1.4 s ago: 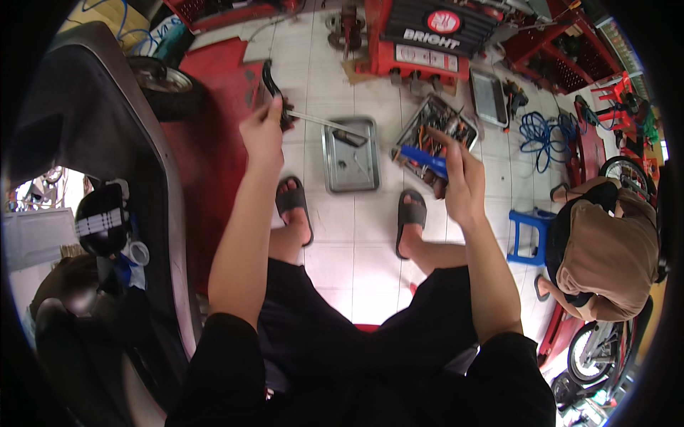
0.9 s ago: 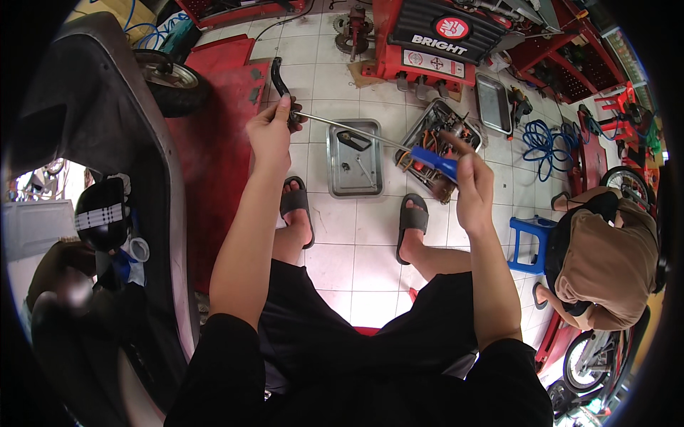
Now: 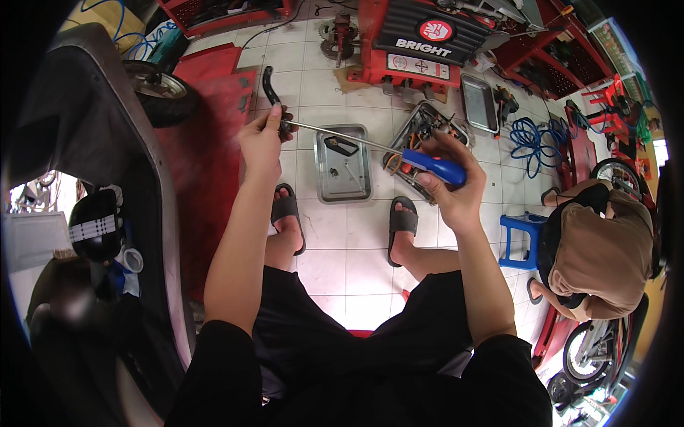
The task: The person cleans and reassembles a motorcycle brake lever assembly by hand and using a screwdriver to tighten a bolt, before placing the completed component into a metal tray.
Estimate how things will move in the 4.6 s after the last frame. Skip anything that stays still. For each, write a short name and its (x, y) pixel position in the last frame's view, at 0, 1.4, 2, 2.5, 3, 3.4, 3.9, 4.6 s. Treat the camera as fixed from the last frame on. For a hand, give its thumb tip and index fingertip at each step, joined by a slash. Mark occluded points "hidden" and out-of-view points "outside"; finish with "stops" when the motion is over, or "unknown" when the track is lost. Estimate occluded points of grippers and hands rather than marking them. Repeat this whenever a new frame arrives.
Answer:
black motorcycle brake lever assembly: (276, 101) (286, 105) (371, 151) (341, 134) (339, 133) (343, 136) stops
long blue-handled screwdriver: (400, 154) (438, 139) (392, 169) (351, 160) (342, 161) (339, 165) (338, 166) (345, 171)
left hand: (277, 107)/(285, 111) (283, 107)/(299, 111) (362, 140)/(365, 144) (326, 146)/(339, 144) (324, 146)/(336, 147) (327, 148)/(339, 149) (332, 147)/(342, 150) (330, 151)/(340, 154)
right hand: (432, 160)/(436, 136) (469, 147)/(451, 137) (377, 171)/(388, 156) (356, 173)/(363, 163) (354, 174)/(361, 163) (356, 175)/(360, 161) (355, 178)/(358, 164) (357, 180)/(360, 167)

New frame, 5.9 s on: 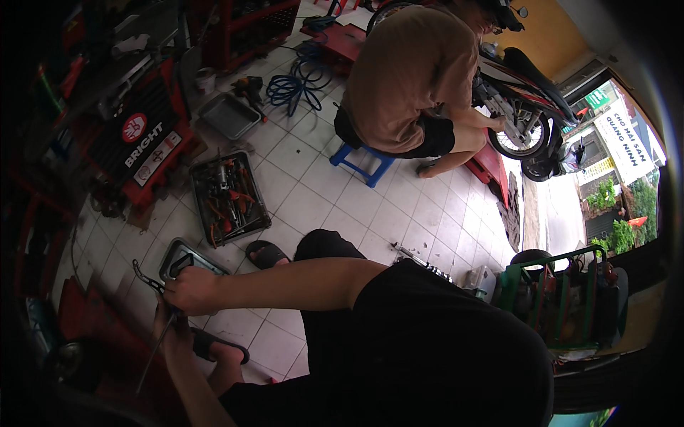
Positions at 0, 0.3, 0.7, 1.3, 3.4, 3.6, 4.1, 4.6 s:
black motorcycle brake lever assembly: (157, 286) (155, 290) (145, 286) (153, 293) (132, 286) (141, 284) stops
long blue-handled screwdriver: (171, 319) (170, 322) (155, 296) (163, 286) (155, 291) (155, 297) (164, 310) (154, 296)
left hand: (155, 297)/(167, 291) (152, 297)/(166, 292) (148, 298)/(158, 288) (157, 302)/(164, 289) (134, 299)/(139, 292) (144, 297)/(147, 292) (148, 296)/(146, 287) (153, 296)/(142, 288)
right hand: (182, 310)/(177, 297) (182, 310)/(175, 299) (166, 301)/(158, 289) (178, 298)/(171, 292) (151, 303)/(147, 293) (157, 303)/(150, 292) (168, 304)/(151, 293) (156, 298)/(151, 286)

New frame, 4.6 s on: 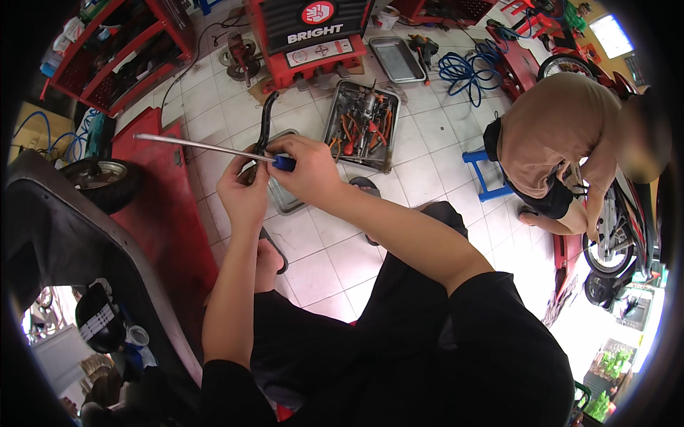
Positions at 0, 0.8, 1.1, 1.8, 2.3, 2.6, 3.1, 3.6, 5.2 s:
black motorcycle brake lever assembly: (263, 139) (265, 134) (256, 134) (266, 141) (264, 128) (262, 123) (296, 127) (295, 136) (253, 170)
long blue-handled screwdriver: (270, 160) (295, 149) (286, 150) (286, 154) (314, 127) (326, 121) (316, 132) (318, 136) (262, 171)
left hand: (265, 161)/(256, 147) (259, 160)/(253, 142) (253, 160)/(245, 139) (269, 164)/(259, 144) (272, 149)/(256, 139) (267, 147)/(255, 137) (299, 151)/(286, 138) (296, 159)/(281, 145) (263, 183)/(264, 171)
right hand: (272, 164)/(275, 149) (270, 155)/(269, 159) (264, 158)/(266, 158) (272, 160)/(278, 155) (312, 141)/(313, 125) (318, 138)/(318, 122) (302, 144)/(307, 134) (300, 146)/(307, 140) (274, 184)/(279, 167)

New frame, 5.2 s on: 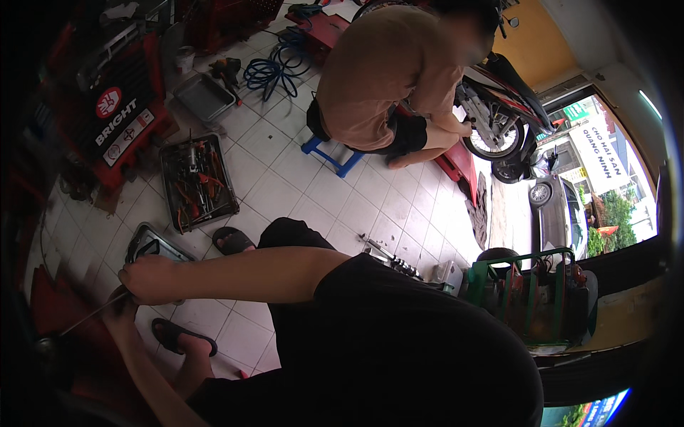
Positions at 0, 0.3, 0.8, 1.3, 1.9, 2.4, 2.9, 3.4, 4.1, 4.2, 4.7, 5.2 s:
black motorcycle brake lever assembly: (121, 296) (125, 284) (114, 270) (103, 277) (112, 285) (76, 315) (69, 326) (71, 316) (73, 319) (73, 318) (74, 313) (77, 293)
long blue-handled screwdriver: (126, 294) (129, 279) (123, 274) (119, 285) (120, 282) (117, 267) (127, 291) (138, 274) (114, 284) (112, 288) (114, 287) (126, 249)
left hand: (135, 300)/(131, 289) (128, 291)/(122, 283) (121, 290)/(114, 282) (112, 294)/(117, 281) (110, 292)/(114, 285) (81, 311)/(81, 309) (75, 318)/(75, 327) (83, 312)/(79, 317) (83, 312)/(80, 320) (83, 312)/(80, 320) (83, 307)/(80, 315) (86, 293)/(83, 295)
right hand: (141, 298)/(136, 281) (134, 292)/(136, 276) (128, 289)/(132, 278) (129, 298)/(130, 285) (128, 296)/(123, 278) (138, 274)/(110, 256) (148, 293)/(125, 286) (154, 274)/(138, 265) (136, 271)/(107, 249) (135, 278)/(103, 256) (133, 277)/(105, 249) (143, 237)/(124, 211)

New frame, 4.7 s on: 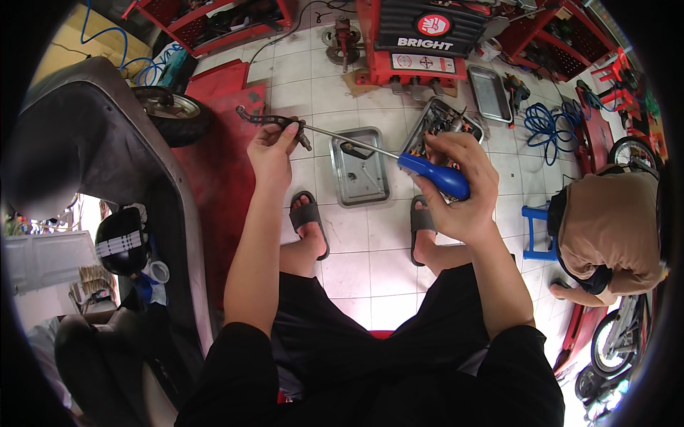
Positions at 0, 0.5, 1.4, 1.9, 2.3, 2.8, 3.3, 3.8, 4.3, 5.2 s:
black motorcycle brake lever assembly: (276, 120) (295, 112) (290, 116) (288, 117) (291, 115) (294, 115) (301, 111) (293, 110) stops
long blue-handled screwdriver: (398, 158) (416, 145) (415, 144) (409, 145) (411, 144) (418, 143) (429, 137) (424, 132) (427, 136) (425, 139)
left hand: (292, 126)/(280, 127) (308, 122)/(300, 120) (308, 123)/(300, 124) (306, 124)/(299, 123) (307, 123)/(301, 123) (311, 123)/(304, 124) (319, 120)/(311, 121) (311, 119)/(303, 121) stops
right hand: (419, 172)/(436, 133) (445, 157)/(449, 125) (453, 148)/(453, 116) (443, 156)/(443, 125) (445, 149)/(446, 126) (451, 148)/(452, 124) (466, 146)/(471, 117) (465, 141)/(463, 113) (465, 146)/(462, 119) (462, 146)/(461, 118)

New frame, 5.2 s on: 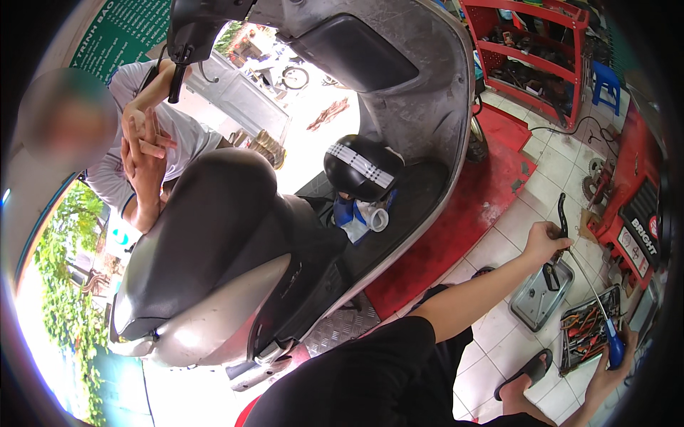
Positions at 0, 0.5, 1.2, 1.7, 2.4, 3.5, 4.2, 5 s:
black motorcycle brake lever assembly: (563, 224) (564, 225) (550, 221) (567, 238) (575, 264) (578, 287) (586, 287) (544, 306)
long blue-handled screwdriver: (608, 319) (611, 317) (599, 319) (640, 312) (581, 306) (574, 315) (585, 316) (566, 342)
left hand: (568, 243)/(562, 239) (568, 243)/(562, 239) (554, 241)/(551, 240) (571, 248)/(567, 250) (577, 285)/(574, 283) (577, 299)/(568, 297) (578, 303)/(578, 299) (576, 333)/(575, 335)
right hand: (617, 342)/(630, 324) (621, 339)/(635, 319) (615, 333)/(617, 325) (634, 341)/(631, 327) (579, 303)/(584, 299) (572, 310)/(578, 305) (580, 315)/(585, 311) (566, 345)/(574, 327)

